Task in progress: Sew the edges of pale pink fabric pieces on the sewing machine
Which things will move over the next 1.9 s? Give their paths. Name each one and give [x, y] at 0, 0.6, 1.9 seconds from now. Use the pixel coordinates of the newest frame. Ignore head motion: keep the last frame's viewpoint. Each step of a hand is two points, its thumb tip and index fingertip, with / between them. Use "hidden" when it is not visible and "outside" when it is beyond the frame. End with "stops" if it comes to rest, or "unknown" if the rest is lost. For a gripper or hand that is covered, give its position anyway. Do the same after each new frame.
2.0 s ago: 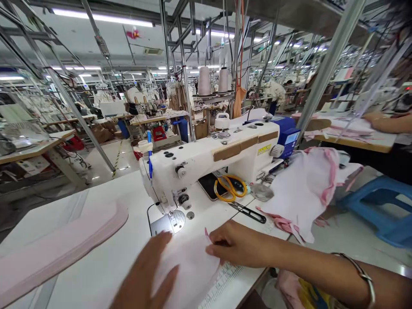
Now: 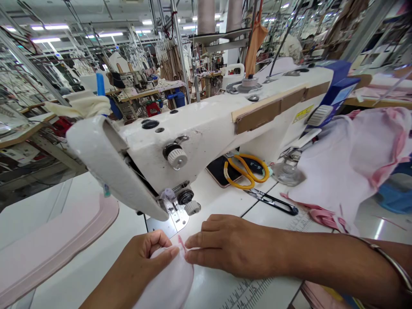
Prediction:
pale pink fabric piece with darker trim: [167, 283] [167, 286] [169, 248]
right hand: [201, 263]/[186, 259] [201, 269]/[184, 264] [192, 231]/[181, 238]

